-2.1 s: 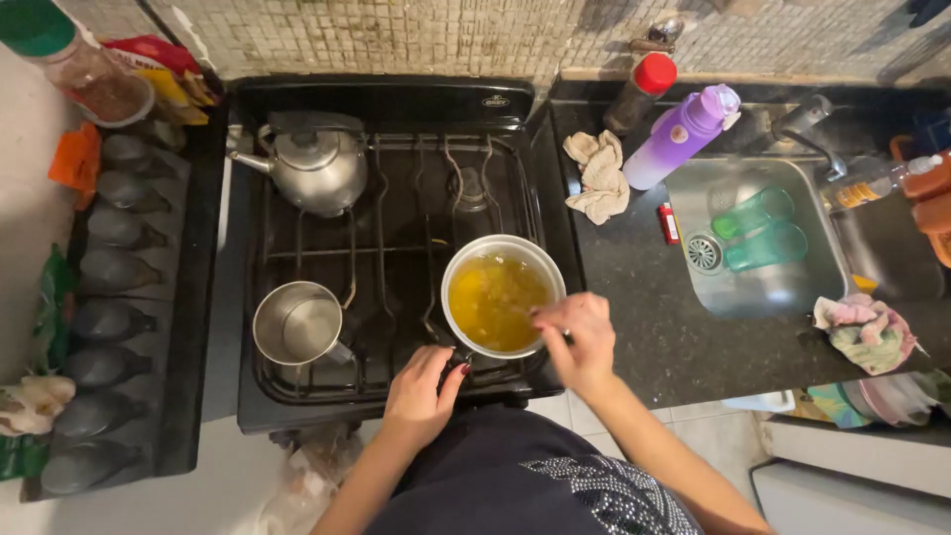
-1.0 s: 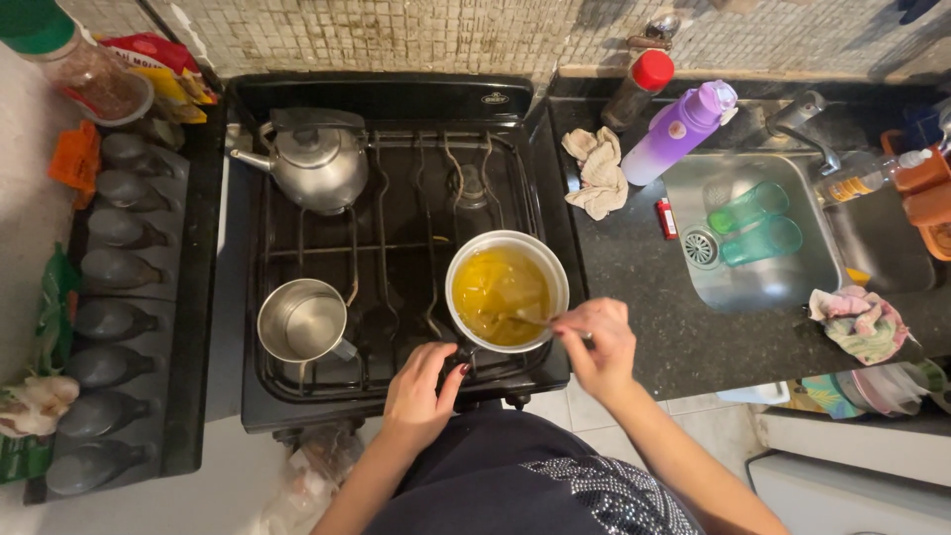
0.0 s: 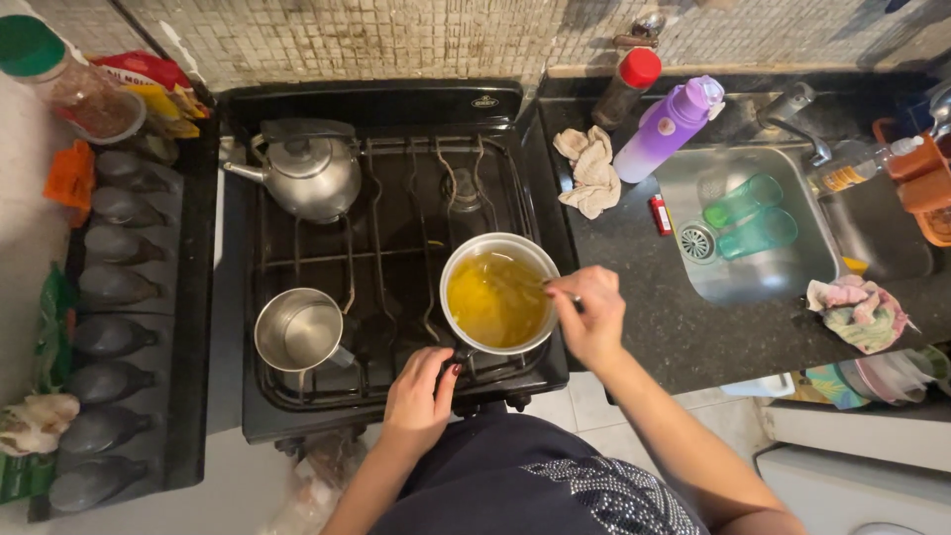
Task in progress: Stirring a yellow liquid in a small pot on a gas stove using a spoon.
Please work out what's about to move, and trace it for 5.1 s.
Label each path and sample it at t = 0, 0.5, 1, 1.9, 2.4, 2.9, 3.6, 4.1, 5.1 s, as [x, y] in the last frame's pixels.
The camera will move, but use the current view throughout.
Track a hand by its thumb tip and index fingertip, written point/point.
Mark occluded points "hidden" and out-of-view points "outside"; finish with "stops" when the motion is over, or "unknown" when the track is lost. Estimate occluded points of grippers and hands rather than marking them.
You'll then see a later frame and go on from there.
metal spoon: [538, 287] [551, 304] [526, 336] [541, 310] [524, 342] [540, 301] [545, 295] [557, 298] [533, 316]
right hand: [553, 290]/[552, 289] [569, 310]/[571, 307] [543, 341]/[545, 337] [560, 314]/[562, 311] [539, 352]/[543, 349] [553, 309]/[553, 307] [561, 303]/[560, 301] [573, 302]/[572, 299] [540, 326]/[543, 322]

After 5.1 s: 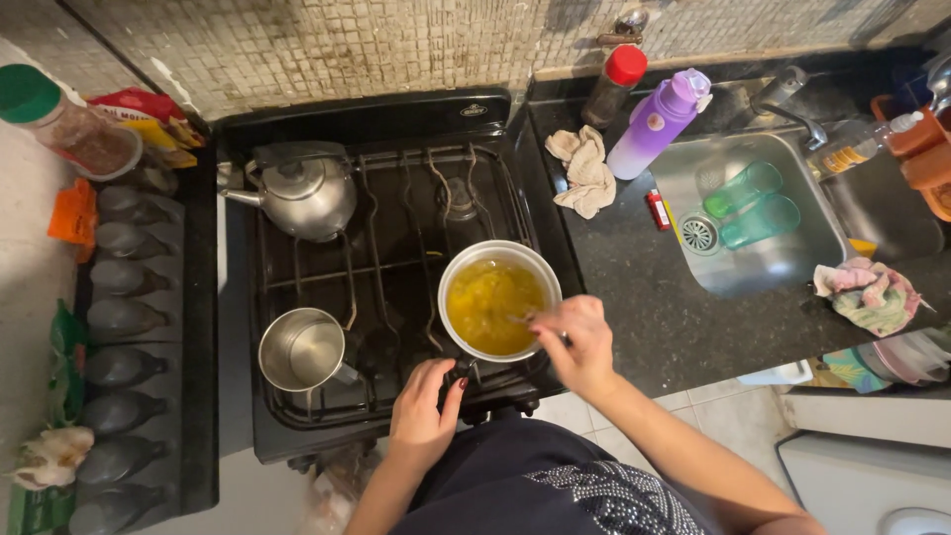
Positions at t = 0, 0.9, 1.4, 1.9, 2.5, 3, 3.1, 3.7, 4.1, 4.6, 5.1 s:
metal spoon: [528, 320] [526, 339] [528, 325] [539, 294] [551, 300] [533, 336] [545, 314] [536, 333] [529, 306] [552, 294] [536, 335]
right hand: [536, 329]/[538, 325] [543, 342]/[544, 340] [539, 334]/[543, 332] [556, 298]/[558, 299] [563, 302]/[566, 302] [555, 335]/[556, 335] [564, 314]/[565, 313] [552, 337]/[554, 333] [543, 315]/[543, 314] [567, 295]/[569, 293] [557, 340]/[557, 338]

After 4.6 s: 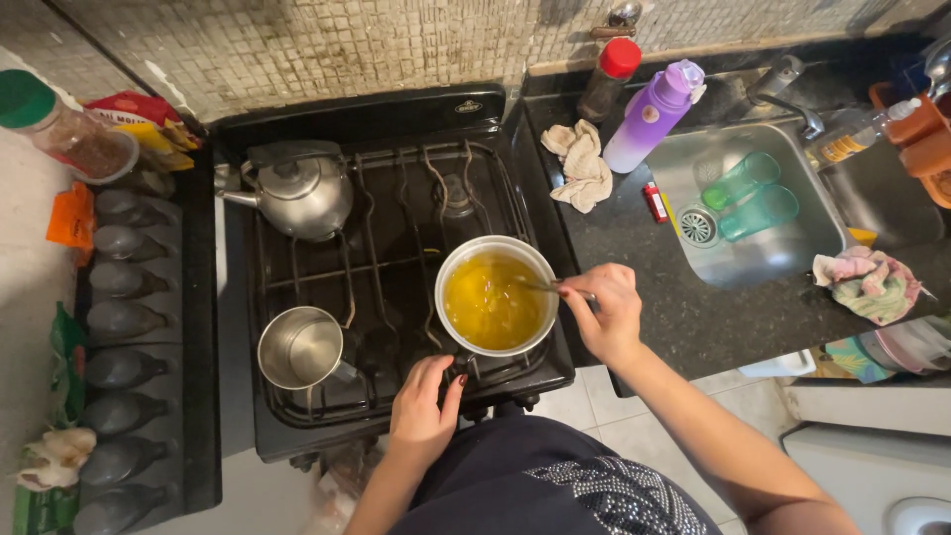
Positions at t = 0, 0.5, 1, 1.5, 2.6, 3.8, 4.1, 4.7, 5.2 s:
metal spoon: [548, 288] [533, 330] [523, 316] [541, 282] [535, 332] [528, 320] [541, 310] [535, 330] [527, 317]
right hand: [564, 290]/[566, 287] [554, 335]/[554, 332] [537, 325]/[537, 323] [557, 288]/[559, 286] [553, 334]/[554, 332] [537, 333]/[536, 330] [560, 313]/[560, 310] [554, 335]/[556, 333] [536, 327]/[536, 325]

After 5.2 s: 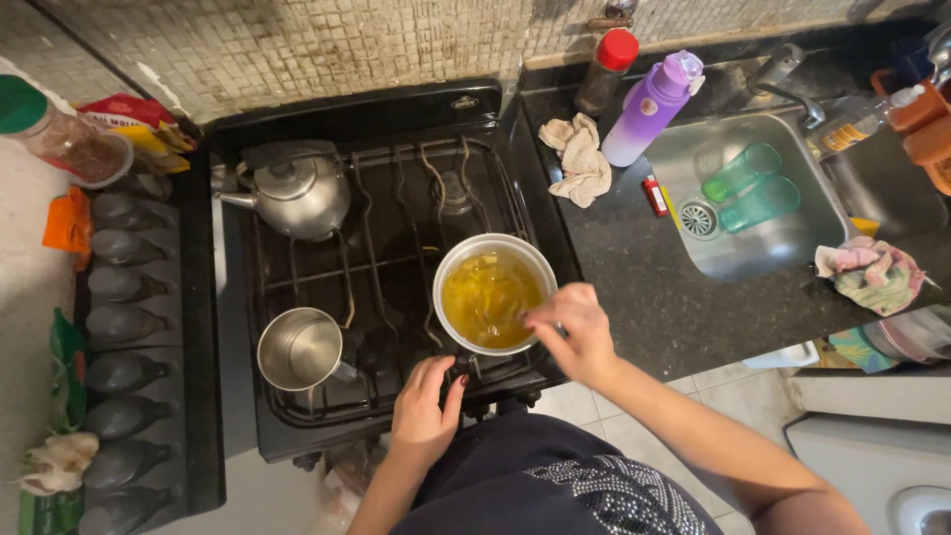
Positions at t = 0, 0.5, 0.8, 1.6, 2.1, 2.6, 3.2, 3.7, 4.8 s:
metal spoon: [523, 315] [513, 284] [541, 312] [534, 320] [540, 287] [529, 323] [520, 336] [527, 313] [544, 283]
left hand: [461, 379]/[449, 359] [461, 380]/[449, 360] [462, 380]/[450, 359] [461, 379]/[450, 360] [462, 380]/[451, 361] [462, 380]/[451, 361] [461, 379]/[451, 360] [462, 379]/[451, 360] [464, 372]/[468, 370]
right hand: [532, 325]/[532, 322] [530, 286]/[530, 283] [554, 315]/[558, 311] [543, 327]/[544, 325] [555, 291]/[554, 289] [544, 325]/[546, 321] [537, 342]/[538, 337] [541, 324]/[543, 322] [564, 276]/[565, 275]

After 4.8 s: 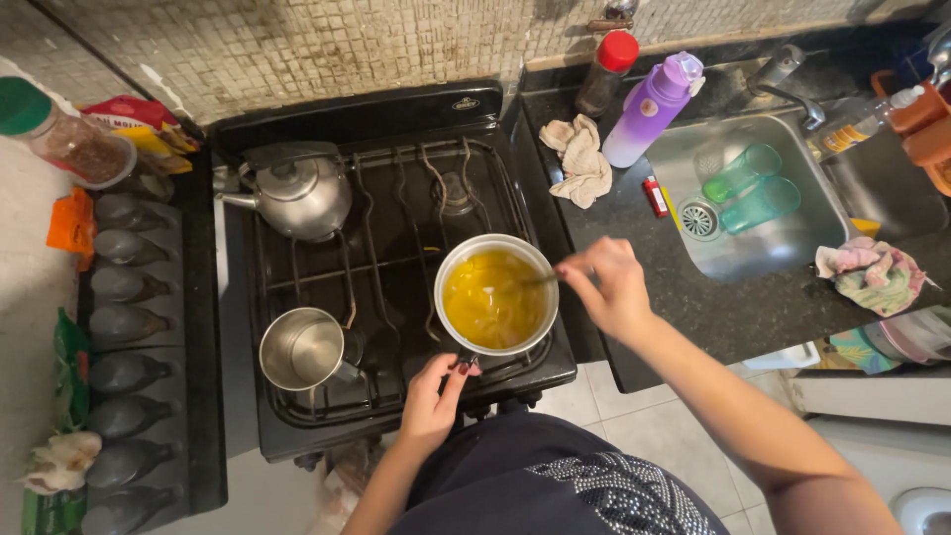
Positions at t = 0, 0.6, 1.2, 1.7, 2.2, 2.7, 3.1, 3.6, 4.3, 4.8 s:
metal spoon: [544, 278] [491, 322] [523, 276] [523, 299] [511, 249] [512, 250] [507, 256] [506, 252] [479, 253] [500, 251]
right hand: [565, 272]/[565, 270] [504, 350]/[503, 342] [532, 279]/[534, 273] [545, 298]/[545, 293] [535, 245]/[541, 241] [531, 250]/[538, 246] [520, 256]/[526, 248] [521, 251]/[529, 244] [492, 250]/[495, 244] [510, 243]/[513, 238]

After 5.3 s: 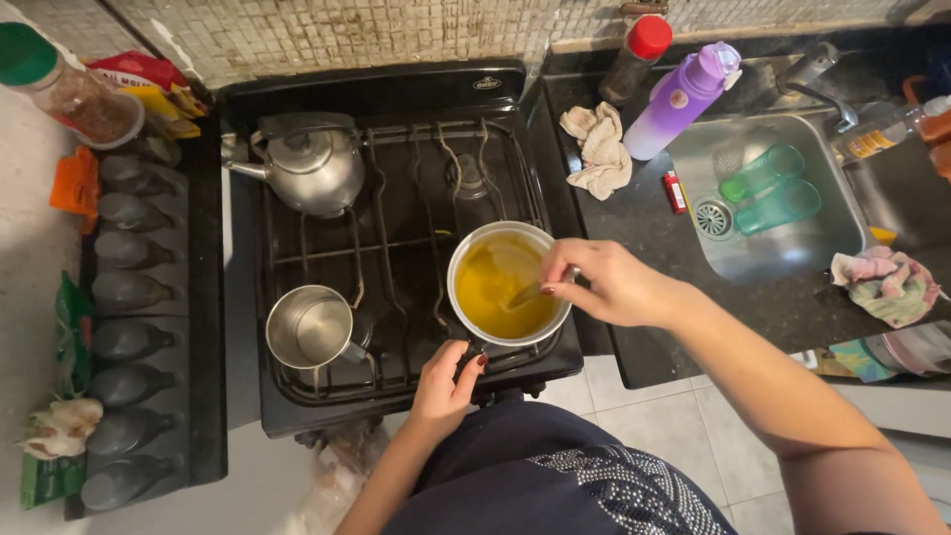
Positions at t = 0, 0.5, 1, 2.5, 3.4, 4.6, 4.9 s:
metal spoon: [535, 290] [547, 306] [535, 236] [521, 263] [536, 246] [549, 312] [536, 244]
right hand: [549, 290]/[551, 281] [555, 298]/[561, 287] [571, 238]/[582, 225] [524, 266]/[533, 259] [550, 239]/[547, 235] [565, 308]/[562, 303] [539, 237]/[541, 231]

